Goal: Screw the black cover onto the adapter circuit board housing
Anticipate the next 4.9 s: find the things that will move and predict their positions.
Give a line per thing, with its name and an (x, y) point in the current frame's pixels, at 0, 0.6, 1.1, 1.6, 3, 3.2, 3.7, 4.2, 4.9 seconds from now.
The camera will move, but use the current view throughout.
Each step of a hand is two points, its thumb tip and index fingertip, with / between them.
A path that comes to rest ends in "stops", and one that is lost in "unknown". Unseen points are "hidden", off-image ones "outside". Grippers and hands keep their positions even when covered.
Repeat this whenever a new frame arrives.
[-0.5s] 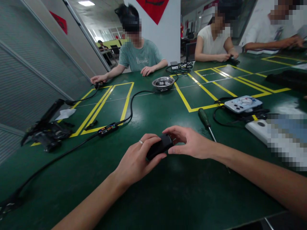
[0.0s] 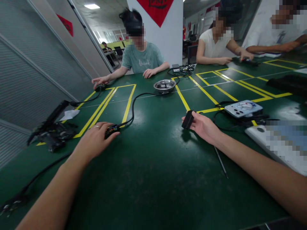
black adapter cover: (188, 120) (203, 115) (188, 119) (194, 120) stops
circuit board with power cord: (112, 129) (105, 132) (105, 129) (90, 124) (157, 146) (156, 147) (163, 156) (165, 156) (166, 156)
black adapter bottom housing: (113, 132) (113, 132) (113, 132) (106, 135) (163, 154) (165, 155) (164, 159) (166, 159) (167, 159)
left hand: (119, 133)/(114, 125) (112, 132)/(108, 128) (110, 130)/(104, 127) (99, 126)/(91, 122) (157, 152)/(155, 141) (157, 152)/(155, 142) (165, 166)/(166, 146) (165, 163)/(169, 151) (154, 157)/(154, 157)
right hand: (193, 113)/(189, 114) (209, 106)/(200, 105) (187, 122)/(186, 113) (109, 142)/(105, 137) (172, 160)/(166, 159) (178, 145)/(172, 145) (177, 151)/(170, 150) (178, 152)/(177, 153) (180, 151)/(180, 153)

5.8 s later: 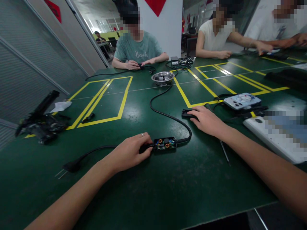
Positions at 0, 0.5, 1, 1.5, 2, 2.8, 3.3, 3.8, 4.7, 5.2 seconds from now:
black adapter cover: (189, 114) (189, 112) (191, 106) (180, 127) (177, 128) (162, 142) (167, 142) (168, 141) stops
black adapter bottom housing: (165, 149) (165, 149) (165, 149) (164, 148) (164, 149) (162, 148) (168, 150) (170, 147) stops
green-handled screwdriver: (208, 107) (208, 107) (208, 107) (208, 107) (208, 107) (208, 107) (210, 109) (210, 112) (256, 83) (242, 96)
left hand: (151, 148)/(151, 148) (152, 149)/(151, 147) (152, 148)/(151, 147) (151, 149)/(151, 149) (151, 149)/(153, 148) (151, 149)/(152, 148) (170, 158)/(172, 133) (169, 152)/(173, 133) (166, 151)/(175, 143) (167, 151)/(175, 143)
right hand: (192, 119)/(187, 112) (193, 115)/(191, 103) (193, 106)/(200, 93) (178, 136)/(171, 119) (177, 139)/(170, 116) (172, 150)/(163, 142) (205, 111)/(214, 106) (205, 117)/(213, 111) (230, 89)/(237, 84) (212, 103)/(218, 99)

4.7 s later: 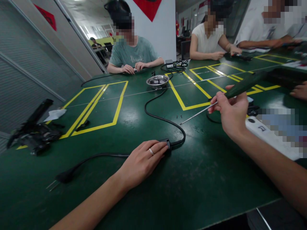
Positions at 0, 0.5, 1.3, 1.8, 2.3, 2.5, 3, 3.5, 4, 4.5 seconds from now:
green-handled screwdriver: (242, 86) (230, 99) (231, 98) (228, 100) (226, 101) (223, 101) (224, 99) (220, 97) (221, 92) (230, 94)
left hand: (161, 157)/(169, 147) (162, 156)/(169, 147) (162, 155)/(169, 144) (162, 155)/(168, 143) (163, 155)/(168, 142) (162, 155)/(166, 143) (162, 155)/(168, 142) (163, 155)/(168, 143) (162, 155)/(168, 143) (161, 157)/(166, 141)
right hand: (219, 92)/(226, 87) (203, 106)/(209, 102) (212, 104)/(215, 106) (208, 107)/(211, 108) (209, 106)/(214, 106) (207, 106)/(210, 106) (206, 103)/(205, 104) (208, 103)/(205, 101) (206, 103)/(207, 101) (208, 101)/(211, 98)

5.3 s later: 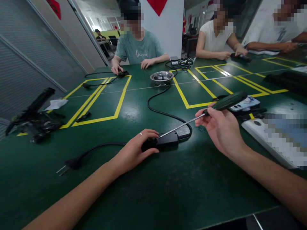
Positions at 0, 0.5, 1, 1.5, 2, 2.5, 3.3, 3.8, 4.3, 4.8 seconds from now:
green-handled screwdriver: (227, 102) (223, 104) (220, 105) (217, 107) (225, 105) (222, 106) (219, 106) (224, 105) (229, 108) (221, 102)
left hand: (158, 151)/(159, 138) (158, 148)/(160, 138) (157, 148)/(159, 141) (156, 148)/(160, 143) (156, 147)/(161, 141) (156, 147)/(160, 141) (154, 144)/(158, 143) (157, 147)/(161, 135) stops
right hand: (208, 109)/(209, 107) (204, 111)/(204, 109) (202, 111)/(202, 111) (201, 112)/(200, 113) (207, 112)/(208, 111) (206, 111)/(206, 111) (203, 113)/(203, 112) (205, 112)/(206, 110) (201, 115)/(200, 116) (203, 113)/(202, 105)

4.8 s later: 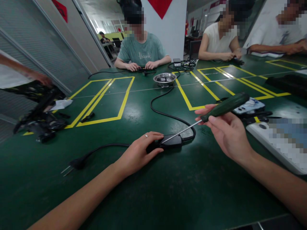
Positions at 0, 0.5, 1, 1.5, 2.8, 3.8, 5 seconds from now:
black adapter cover: (170, 141) (170, 140) (170, 140) (170, 141) (98, 125) (164, 150) (210, 119)
black adapter bottom housing: (171, 147) (171, 146) (171, 147) (171, 147) (99, 129) stops
green-handled screwdriver: (227, 105) (232, 110) (228, 107) (232, 99) (209, 119) (216, 123) (216, 123)
left hand: (161, 151)/(165, 138) (161, 151)/(165, 138) (161, 150)/(165, 137) (161, 150)/(164, 138) (98, 129)/(99, 118) (168, 166)/(170, 142) (107, 127)/(103, 127)
right hand: (209, 116)/(207, 107) (212, 114)/(211, 113) (211, 117)/(213, 108) (217, 105)/(216, 103) (207, 123)/(210, 115) (178, 163)/(170, 138) (218, 108)/(205, 111)

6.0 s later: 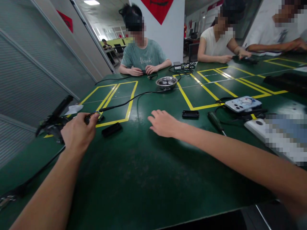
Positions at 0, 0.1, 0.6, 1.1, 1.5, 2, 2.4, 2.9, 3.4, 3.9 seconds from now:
circuit board with power cord: (95, 117) (94, 118) (99, 117) (127, 122) (161, 138) (175, 142) (172, 141) (167, 139) (170, 139) (172, 138)
black adapter bottom housing: (112, 130) (112, 130) (135, 126) (168, 141) (169, 147) (171, 150) (171, 152) (168, 150) (170, 150) (171, 150)
left hand: (97, 116)/(90, 117) (98, 116)/(90, 117) (108, 116)/(100, 116) (130, 124)/(127, 120) (160, 145)/(157, 136) (171, 156)/(173, 138) (169, 155)/(173, 144) (154, 148)/(155, 150) (161, 153)/(167, 143) (164, 153)/(168, 143)
right hand: (150, 127)/(151, 120) (132, 134)/(131, 126) (140, 127)/(142, 128) (176, 149)/(175, 141) (187, 136)/(184, 127) (185, 141)/(180, 139) (185, 145)/(179, 143) (184, 146)/(180, 143) (192, 124)/(191, 109) (195, 122)/(192, 116)

